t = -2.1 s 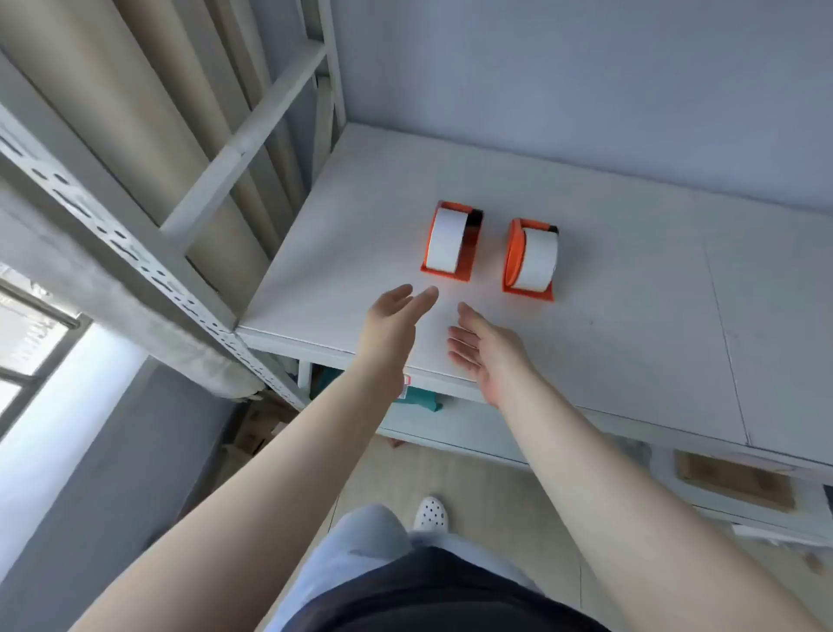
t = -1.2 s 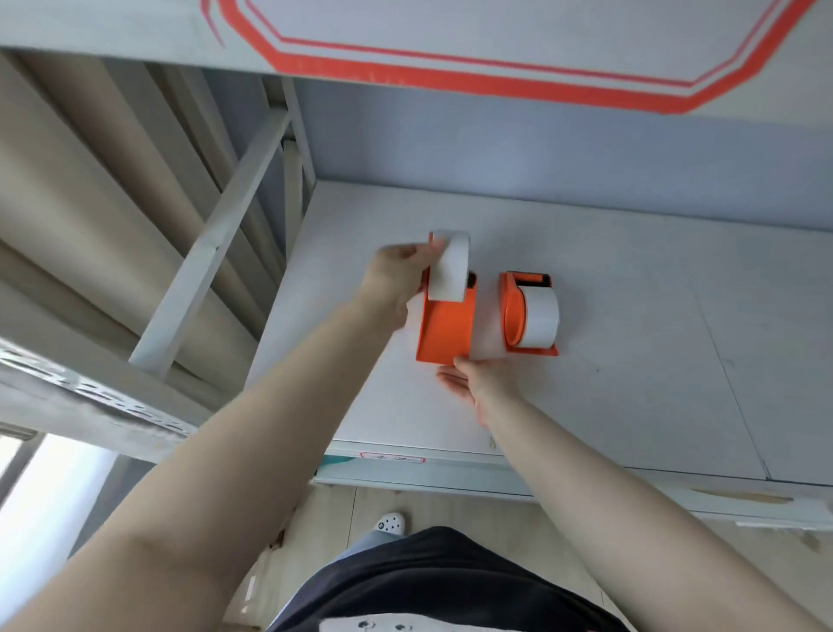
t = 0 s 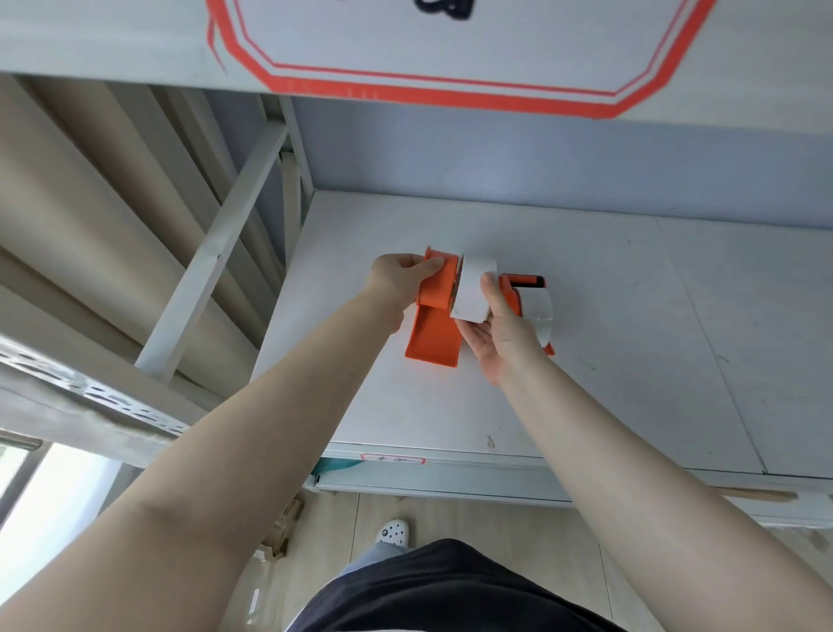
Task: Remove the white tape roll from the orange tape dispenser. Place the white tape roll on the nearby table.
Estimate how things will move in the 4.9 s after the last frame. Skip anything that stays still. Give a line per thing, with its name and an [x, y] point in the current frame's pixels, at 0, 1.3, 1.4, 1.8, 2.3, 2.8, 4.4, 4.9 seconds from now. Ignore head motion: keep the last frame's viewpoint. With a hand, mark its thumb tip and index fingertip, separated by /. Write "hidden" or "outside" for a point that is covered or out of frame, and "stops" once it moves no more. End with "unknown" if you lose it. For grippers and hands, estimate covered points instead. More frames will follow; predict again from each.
white tape roll: [474, 288] [481, 424] [485, 448] [569, 621] outside outside outside outside
left hand: [443, 259]/[435, 268] [463, 429]/[432, 430] [459, 449]/[442, 450] [521, 597]/[514, 588] outside outside outside outside
right hand: [477, 273]/[474, 293] [456, 453]/[494, 406] [495, 460]/[506, 429] outside/[586, 631] outside outside outside outside

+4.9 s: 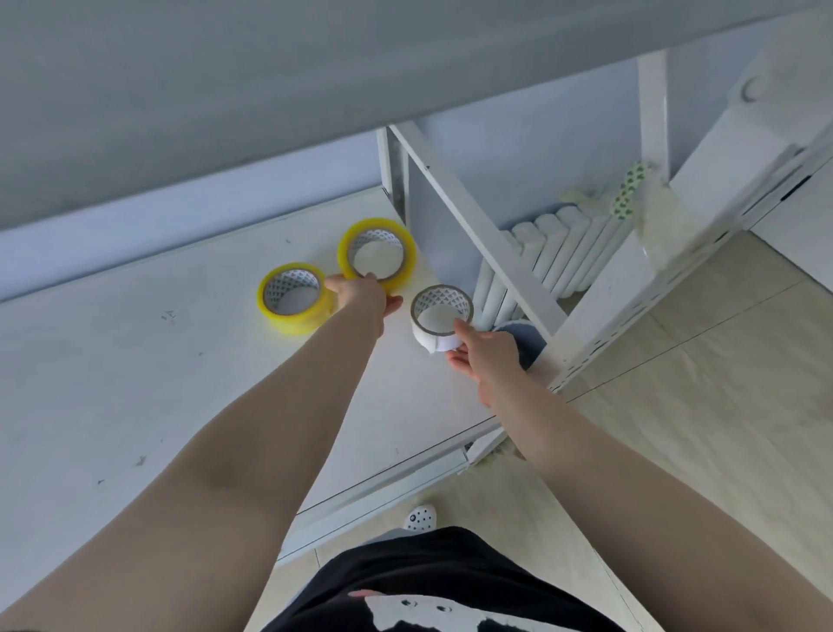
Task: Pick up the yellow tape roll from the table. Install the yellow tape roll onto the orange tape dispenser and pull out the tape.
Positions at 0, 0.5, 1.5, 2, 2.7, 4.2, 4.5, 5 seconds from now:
white tape roll: [441, 318] [388, 278] [390, 351] hidden hidden hidden hidden hidden
yellow tape roll: [376, 255] [316, 257] outside outside hidden outside outside outside
left hand: [372, 275]/[355, 270] [303, 282]/[291, 285] outside/[256, 610] outside outside outside outside outside
right hand: [452, 322]/[453, 343] [398, 275]/[402, 296] [330, 571]/[337, 568] outside outside outside outside outside

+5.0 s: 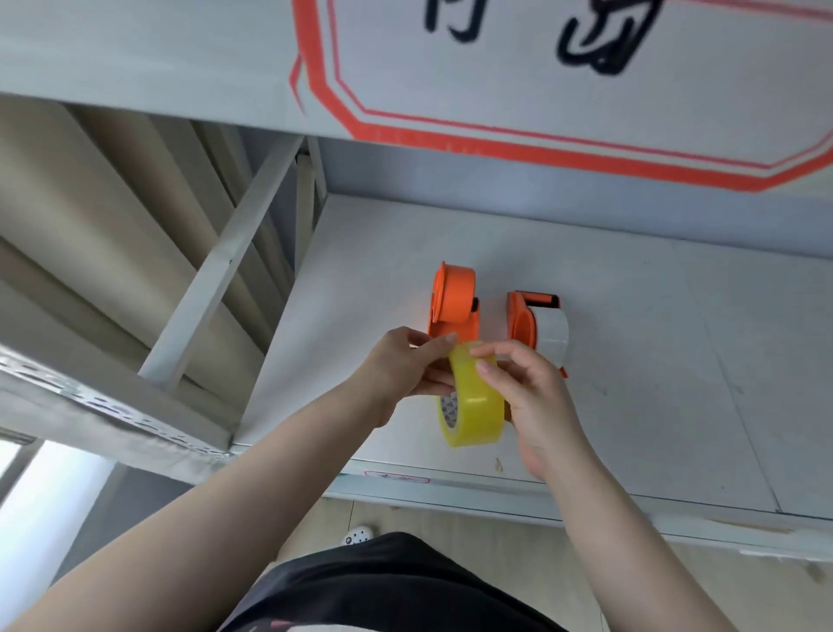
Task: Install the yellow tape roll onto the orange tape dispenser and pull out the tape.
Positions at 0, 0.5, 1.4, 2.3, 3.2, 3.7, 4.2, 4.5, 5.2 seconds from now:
orange tape dispenser: [454, 306] [453, 320] [449, 334] [450, 353] [443, 366] [447, 366] [446, 369] [447, 370] [427, 358]
yellow tape roll: [470, 395] [492, 344] [476, 315] [450, 355] [430, 375] [434, 379] [433, 384] [431, 383] [398, 376]
left hand: [458, 333]/[446, 350] [453, 275]/[445, 274] [450, 314]/[444, 329] [441, 346]/[458, 351] [444, 352]/[444, 360] [451, 357]/[440, 363] [437, 363]/[437, 362] [457, 358]/[447, 373] [407, 340]/[408, 354]
right hand: [474, 363]/[471, 354] [501, 301]/[500, 295] [485, 267]/[485, 265] [449, 314]/[451, 310] [453, 323]/[462, 341] [472, 336]/[472, 358] [487, 332]/[486, 353] [482, 314]/[489, 340] [476, 273]/[483, 294]

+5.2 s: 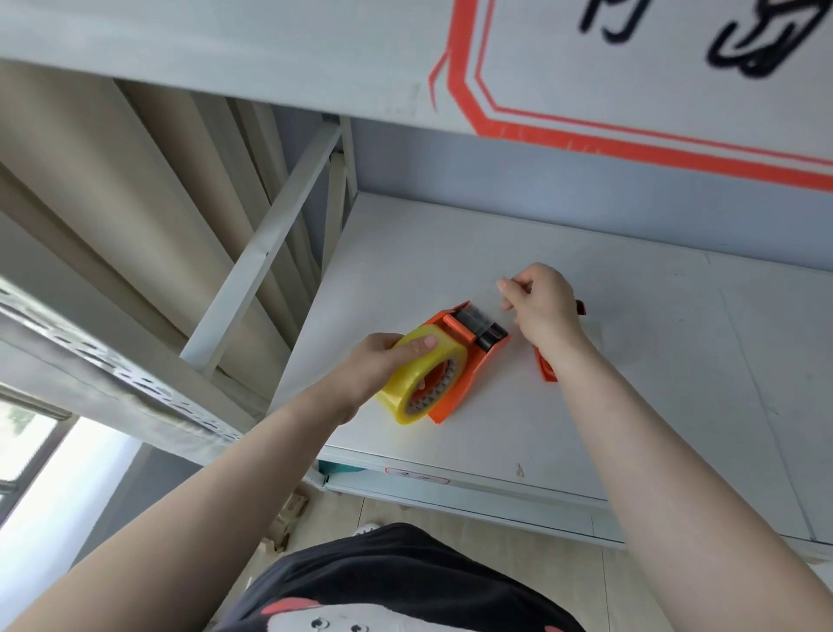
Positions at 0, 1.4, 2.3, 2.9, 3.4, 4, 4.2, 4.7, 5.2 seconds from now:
orange tape dispenser: [449, 358] [406, 358] [447, 272] [459, 266] [466, 270] [464, 313] [465, 321] [460, 321] [458, 321]
yellow tape roll: [423, 374] [351, 364] [416, 282] [439, 274] [448, 281] [458, 319] stops
left hand: [435, 339]/[433, 354] [336, 342]/[362, 350] [410, 234]/[410, 246] [450, 232]/[444, 250] [460, 240]/[458, 261] [469, 287]/[465, 303] [472, 290]/[474, 313] [467, 279]/[452, 313] [470, 295]/[449, 310]
right hand: [504, 275]/[510, 297] [582, 241]/[579, 259] [435, 374]/[430, 357] [441, 341]/[431, 340] [487, 346]/[443, 348] [449, 375]/[443, 376] [449, 379]/[445, 379] [443, 383]/[436, 384] [446, 401]/[438, 403]

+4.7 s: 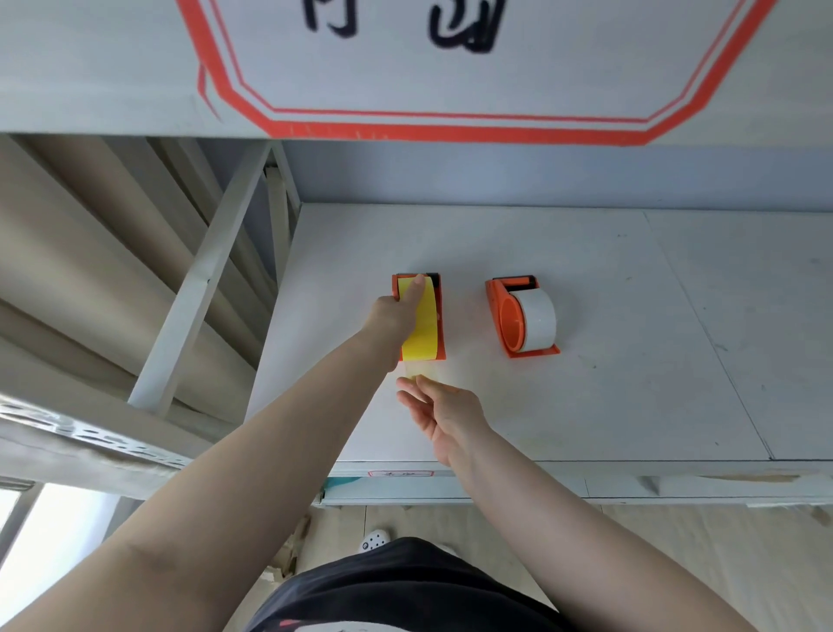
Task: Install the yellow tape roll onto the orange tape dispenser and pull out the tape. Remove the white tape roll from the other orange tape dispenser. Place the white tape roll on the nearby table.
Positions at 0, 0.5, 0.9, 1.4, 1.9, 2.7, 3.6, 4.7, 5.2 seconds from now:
white tape roll: [534, 319] [534, 319] [534, 319] [534, 319] [536, 321] [537, 273] [545, 288] [587, 363] [551, 575]
left hand: [418, 273]/[411, 309] [424, 288]/[408, 306] [422, 285]/[407, 298] [452, 284]/[457, 276] [538, 345]/[524, 338] [537, 254]/[538, 265] [521, 276]/[533, 288] [548, 342]/[531, 337] [511, 550]/[533, 561]
right hand: [413, 379]/[406, 381] [417, 396]/[410, 399] [424, 382]/[416, 389] [533, 361]/[525, 374] [547, 348]/[537, 354] [560, 298]/[567, 308] [546, 273]/[531, 290] [597, 352]/[581, 363] [596, 559]/[552, 546]

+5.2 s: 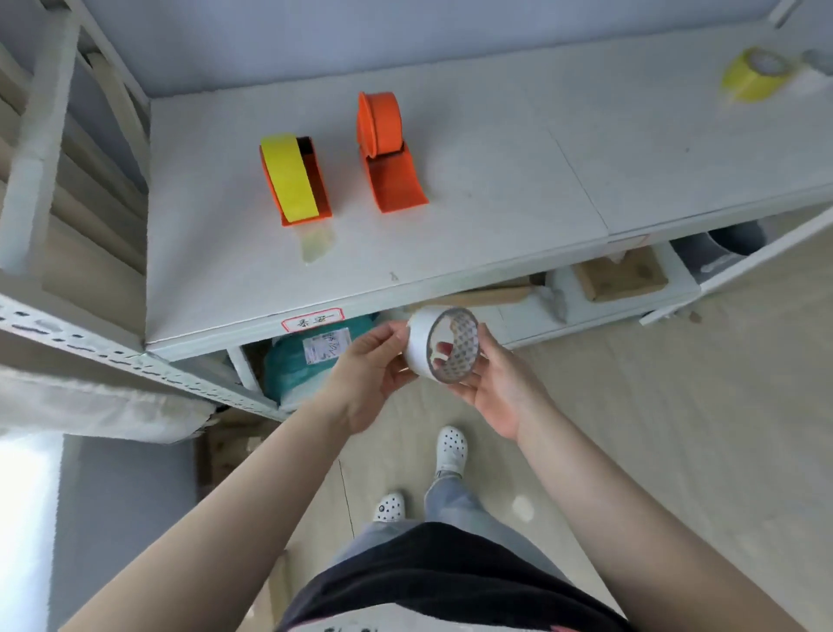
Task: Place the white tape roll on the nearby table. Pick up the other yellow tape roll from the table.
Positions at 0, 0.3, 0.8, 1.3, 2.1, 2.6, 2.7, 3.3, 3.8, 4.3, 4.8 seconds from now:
white tape roll: [442, 344] [535, 413] [803, 509] outside outside outside outside outside outside [827, 81] outside
yellow tape roll: [758, 74] [758, 74] [758, 74] [758, 74] [758, 74] [758, 74] [758, 74] [753, 93] [731, 76] [748, 94] [811, 111]
left hand: [407, 331]/[423, 333] [523, 400]/[516, 394] [783, 483]/[758, 475] outside outside outside outside [805, 80]/[762, 96] [781, 82]/[743, 85] [801, 95]/[763, 102] outside/[829, 104]
right hand: [478, 326]/[449, 336] [568, 408]/[544, 408] [831, 517]/[796, 514] outside outside outside outside outside outside [820, 90]/[816, 97] outside

